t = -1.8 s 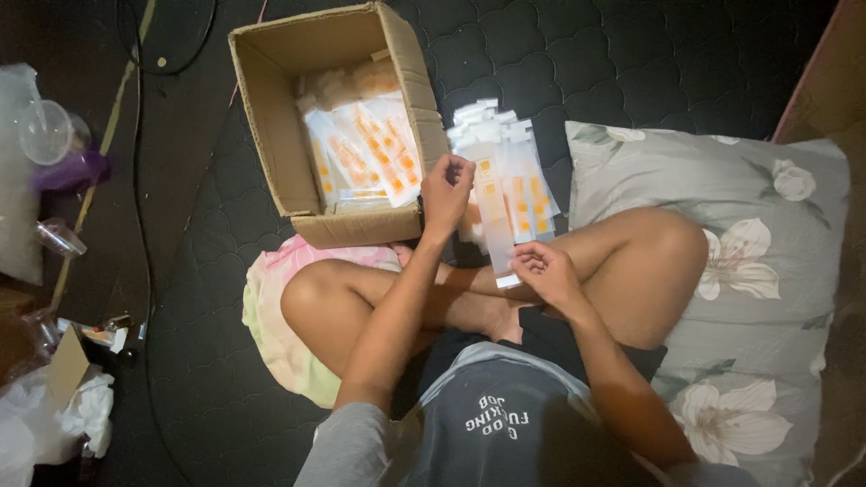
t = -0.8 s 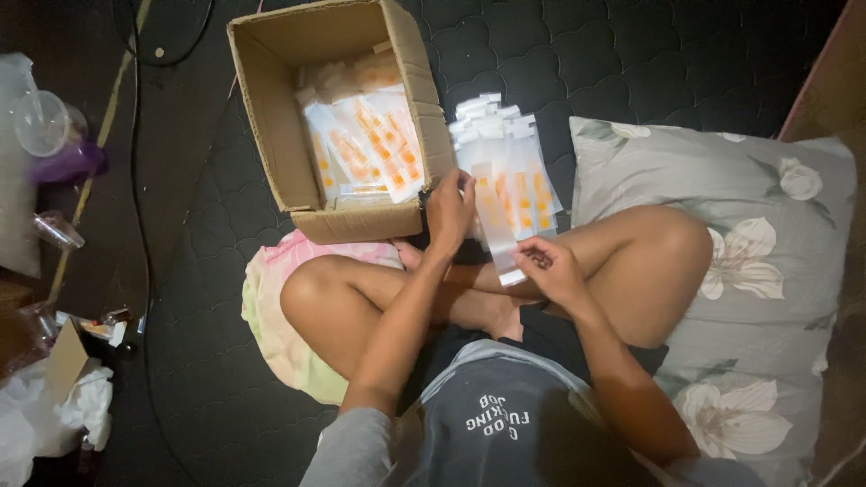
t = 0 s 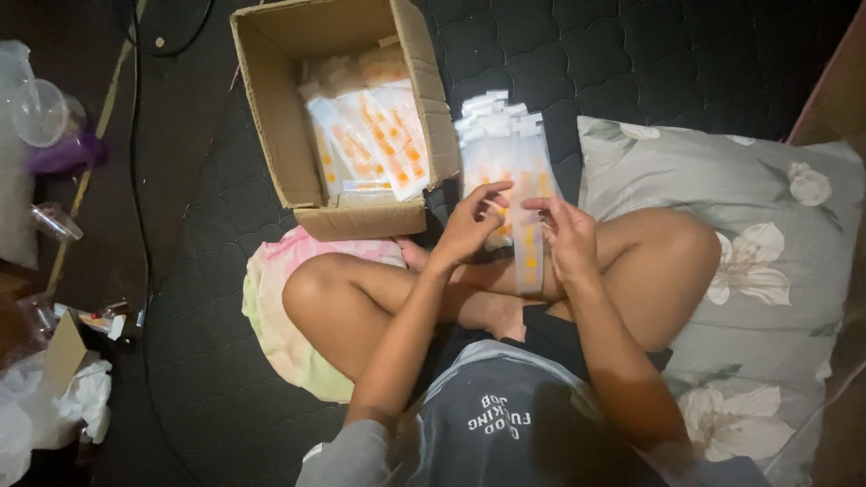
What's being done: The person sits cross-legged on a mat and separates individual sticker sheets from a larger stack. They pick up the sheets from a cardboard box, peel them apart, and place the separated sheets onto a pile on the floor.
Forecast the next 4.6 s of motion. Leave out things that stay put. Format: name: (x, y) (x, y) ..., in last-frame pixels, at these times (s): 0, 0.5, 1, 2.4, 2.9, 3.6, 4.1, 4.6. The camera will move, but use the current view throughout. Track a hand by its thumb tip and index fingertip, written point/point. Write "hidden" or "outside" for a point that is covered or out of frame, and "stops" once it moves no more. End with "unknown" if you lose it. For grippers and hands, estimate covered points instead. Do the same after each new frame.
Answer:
translucent sticker sheet with orange print: (528, 246) (516, 199) (502, 177) (485, 172) hidden hidden hidden hidden
translucent sticker sheet with orange print: hidden hidden hidden hidden hidden hidden (348, 120) (508, 196)
left hand: (501, 220)/(509, 185) (504, 167)/(497, 175) (494, 118)/(487, 122) (464, 150)/(464, 135) (379, 164)/(379, 166) (377, 163)/(379, 162) (371, 146)/(364, 132) (443, 218)/(442, 210)
right hand: (549, 198)/(528, 198) (529, 206)/(522, 206) (525, 227)/(519, 227) (489, 204)/(505, 181) (387, 169)/(382, 150) (384, 147)/(388, 147) (380, 153)/(376, 143) (554, 187)/(559, 181)

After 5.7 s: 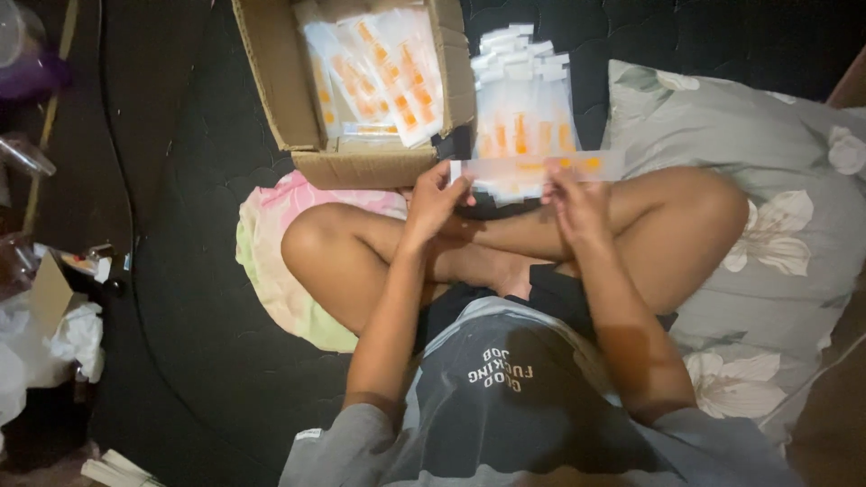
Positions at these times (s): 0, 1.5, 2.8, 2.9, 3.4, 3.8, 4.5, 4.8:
translucent sticker sheet with orange print: (536, 168) (526, 161) (533, 179) (533, 184) (520, 189) (519, 177) stops
left hand: (467, 178)/(470, 177) (452, 163)/(453, 162) (536, 168)/(536, 167) (538, 165)/(537, 164) (514, 115)/(516, 115) (513, 100)/(515, 97) stops
right hand: (552, 166)/(559, 169) (596, 160)/(597, 156) (548, 172)/(546, 144) (546, 175)/(548, 144) (526, 209)/(528, 192) (527, 231)/(527, 215) stops

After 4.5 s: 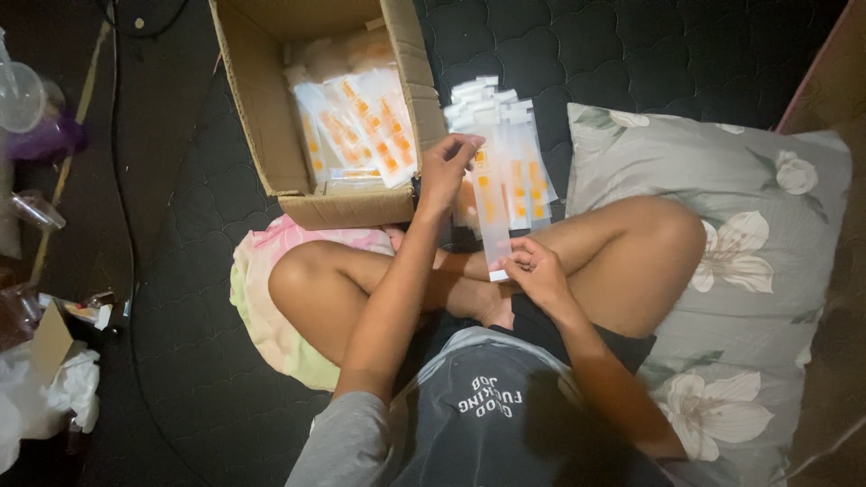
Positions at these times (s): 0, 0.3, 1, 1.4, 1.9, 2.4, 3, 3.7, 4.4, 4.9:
translucent sticker sheet with orange print: (491, 211) (492, 210) (493, 209) (516, 199) (538, 218) (495, 196) stops
left hand: (477, 141)/(481, 140) (477, 143)/(481, 141) (468, 148)/(470, 147) (440, 188)/(443, 186) (461, 217)/(463, 215) (422, 200)/(424, 199) (410, 199)/(418, 198) (413, 194)/(418, 193) stops
right hand: (503, 260)/(500, 243) (502, 262)/(500, 243) (514, 254)/(518, 245) (573, 205)/(579, 201) (484, 214)/(487, 218) (549, 198)/(557, 195) (544, 192)/(552, 185) (549, 191)/(556, 186) stops

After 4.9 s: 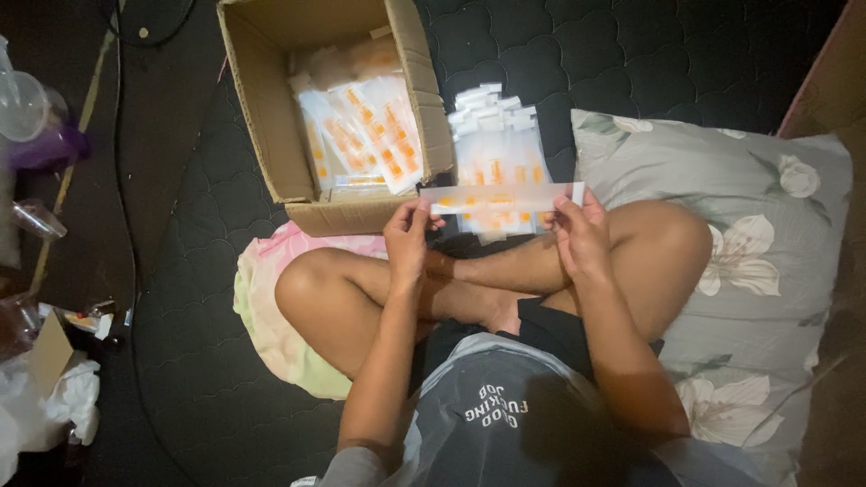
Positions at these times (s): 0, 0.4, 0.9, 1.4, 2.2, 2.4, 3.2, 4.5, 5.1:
translucent sticker sheet with orange print: (501, 199) (539, 239) (516, 236) (495, 200) (495, 199) (495, 198) (497, 197) (509, 218) (498, 217)
left hand: (424, 203)/(430, 203) (492, 270)/(499, 259) (502, 211)/(503, 210) (480, 147)/(481, 145) (480, 140)/(480, 136) (477, 140)/(479, 135) (479, 137)/(483, 132) (525, 189)/(524, 184) (481, 130)/(481, 132)
right hand: (557, 199)/(563, 194) (580, 181)/(586, 183) (508, 214)/(515, 192) (501, 249)/(502, 231) (503, 264)/(504, 238) (505, 266)/(506, 239) (504, 266)/(496, 252) (531, 208)/(518, 209) (514, 231)/(504, 232)

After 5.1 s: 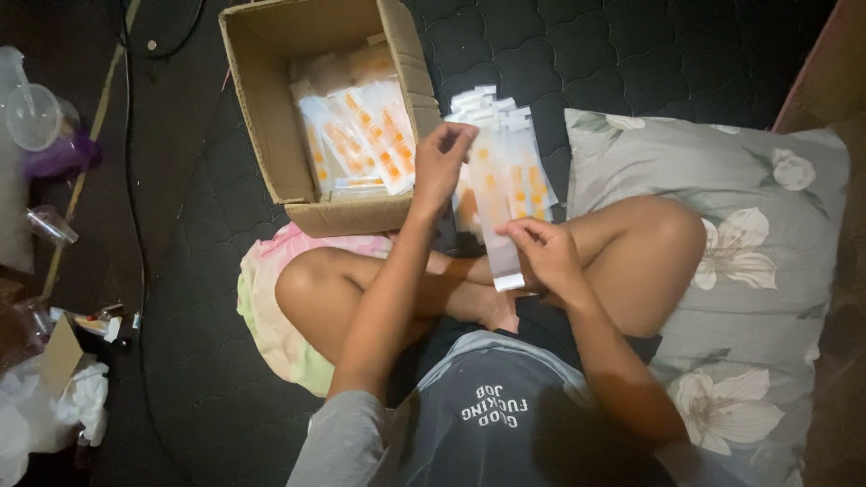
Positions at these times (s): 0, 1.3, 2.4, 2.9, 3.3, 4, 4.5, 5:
translucent sticker sheet with orange print: (492, 212) (489, 206) (515, 202) (460, 217) (511, 228) (507, 206) (493, 200) (497, 196)
left hand: (473, 128)/(474, 130) (469, 127)/(470, 129) (437, 203)/(437, 196) (440, 210)/(437, 206) (453, 217)/(452, 213) (427, 211)/(427, 207) (413, 208)/(412, 205) (418, 203)/(418, 199)
right hand: (508, 226)/(499, 227) (509, 257)/(499, 257) (568, 206)/(583, 193) (519, 205)/(466, 230) (497, 223)/(475, 236) (528, 201)/(539, 203) (548, 193)/(556, 191) (554, 195)/(561, 188)

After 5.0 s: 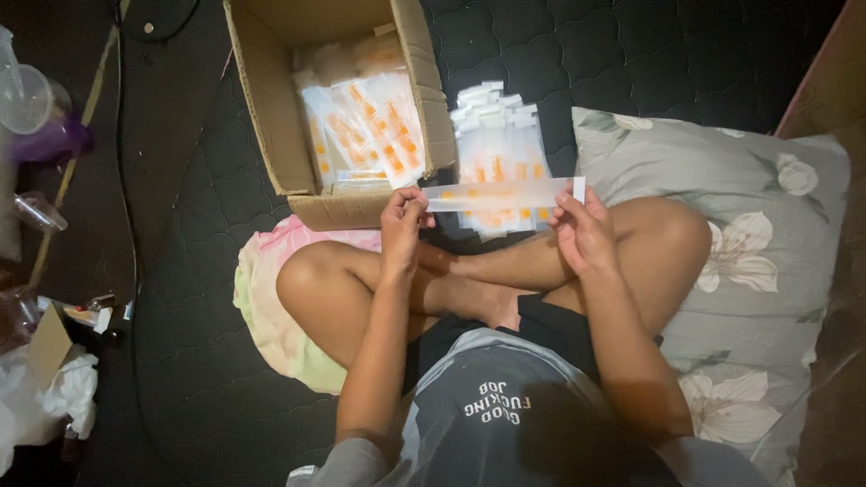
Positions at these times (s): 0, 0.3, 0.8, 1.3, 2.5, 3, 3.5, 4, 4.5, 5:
translucent sticker sheet with orange print: (502, 195) (501, 197) (521, 196) (532, 233) (484, 209) (480, 212) (483, 211) (482, 211) (514, 209) (486, 212)
left hand: (422, 199)/(422, 195) (420, 199)/(419, 195) (443, 220)/(447, 216) (477, 221)/(484, 203) (468, 152)/(479, 141) (468, 155)/(478, 144) (470, 154)/(481, 144) (470, 156)/(479, 145) (458, 192)/(452, 190) (464, 213)/(460, 208)
right hand: (559, 195)/(567, 188) (556, 198)/(562, 194) (580, 180)/(588, 178) (524, 195)/(533, 182) (497, 263)/(501, 236) (490, 276)/(493, 244) (492, 274)/(494, 246) (492, 274)/(492, 252) (567, 228)/(571, 229) (521, 213)/(496, 229)

